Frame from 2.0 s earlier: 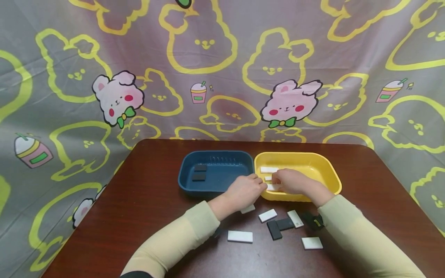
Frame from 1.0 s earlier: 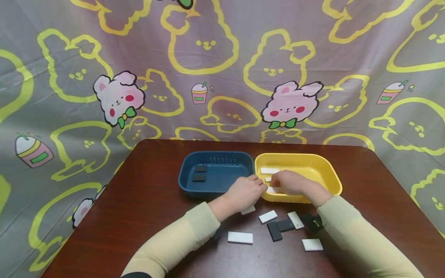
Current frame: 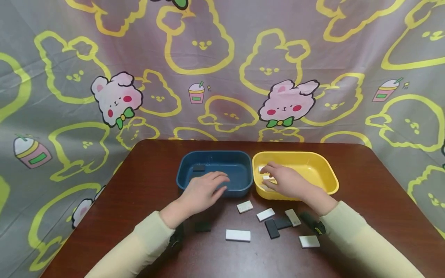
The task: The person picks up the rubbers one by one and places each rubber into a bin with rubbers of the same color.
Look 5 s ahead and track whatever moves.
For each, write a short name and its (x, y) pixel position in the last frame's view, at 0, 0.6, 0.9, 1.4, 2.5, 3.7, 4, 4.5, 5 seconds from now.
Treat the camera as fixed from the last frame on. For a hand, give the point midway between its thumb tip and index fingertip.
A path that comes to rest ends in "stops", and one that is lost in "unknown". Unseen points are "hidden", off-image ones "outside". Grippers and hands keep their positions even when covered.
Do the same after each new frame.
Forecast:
black rubber: hidden (192, 211) (191, 209) (192, 209) (196, 211) (211, 161) (213, 162) (214, 167) hidden
left hand: (229, 186) (190, 207) (187, 210) (190, 211) (199, 212) (212, 164) (213, 165) (216, 169) (214, 170)
right hand: (262, 181) (249, 191) stops

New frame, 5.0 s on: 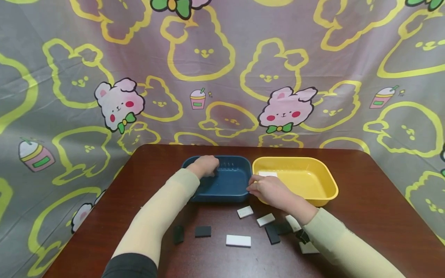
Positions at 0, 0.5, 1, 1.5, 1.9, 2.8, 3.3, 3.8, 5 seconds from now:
black rubber: (203, 231) (203, 231) (203, 231) (203, 231) (203, 231) (204, 231) (205, 231) (204, 216) (209, 169)
left hand: (215, 175) (214, 175) (215, 172) (200, 171) (194, 194) (204, 233) (203, 232) (206, 218) (211, 176)

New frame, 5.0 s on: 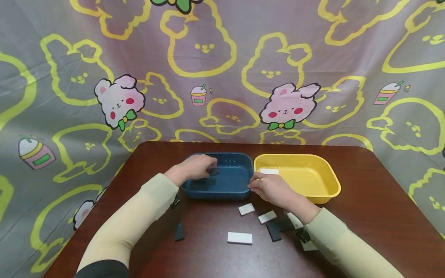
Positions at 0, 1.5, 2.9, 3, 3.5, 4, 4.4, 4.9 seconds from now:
black rubber: (211, 167) (216, 176) stops
black rubber: (179, 232) (179, 232) (179, 232) (179, 232) (179, 232) (180, 233) (182, 232) (190, 210)
left hand: (212, 173) (214, 179) (188, 200) (186, 207) (182, 230) (181, 237) (183, 235) (195, 212)

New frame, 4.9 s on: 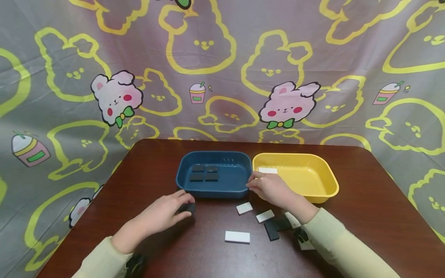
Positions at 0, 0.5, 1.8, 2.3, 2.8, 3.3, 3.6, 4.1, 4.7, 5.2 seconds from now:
black rubber: (188, 208) (204, 180) (211, 182) (211, 184) stops
left hand: (192, 211) (206, 183) (214, 187) (213, 187) (209, 186) (209, 187) (209, 187) (210, 175) (201, 163) (229, 177)
right hand: (248, 189) (248, 189) (248, 189) (248, 189) (248, 189) (248, 189) (248, 189) (248, 189) (253, 186) (259, 209)

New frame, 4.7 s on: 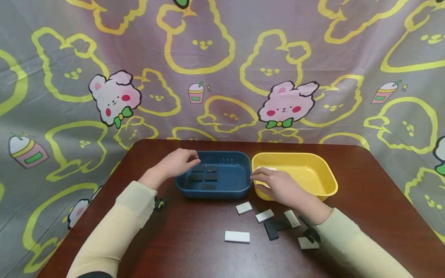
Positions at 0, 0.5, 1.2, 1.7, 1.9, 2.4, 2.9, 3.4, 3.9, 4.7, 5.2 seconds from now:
white rubber: (265, 215) (265, 215) (261, 216) (260, 217) (260, 217) (261, 216) (274, 195) (287, 163) (285, 166) (285, 169) (286, 170)
left hand: (200, 163) (229, 177) (263, 191) stops
right hand: (253, 186) (259, 208) (258, 219) (261, 219) (261, 218) (261, 218) (272, 199) (287, 166) (285, 168) (285, 171) (286, 171)

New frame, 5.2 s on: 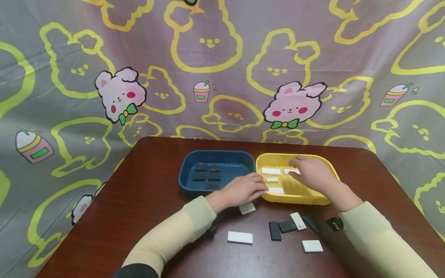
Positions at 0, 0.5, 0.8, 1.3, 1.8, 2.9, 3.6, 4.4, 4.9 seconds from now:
white rubber with a small mark: (298, 222) (298, 222) (298, 221) (298, 221) (298, 219) (302, 181) (296, 176) (292, 180) (292, 180)
right hand: (291, 173) (300, 215) (296, 224) (294, 224) (295, 222) (299, 187) (295, 177) (292, 181) (292, 181)

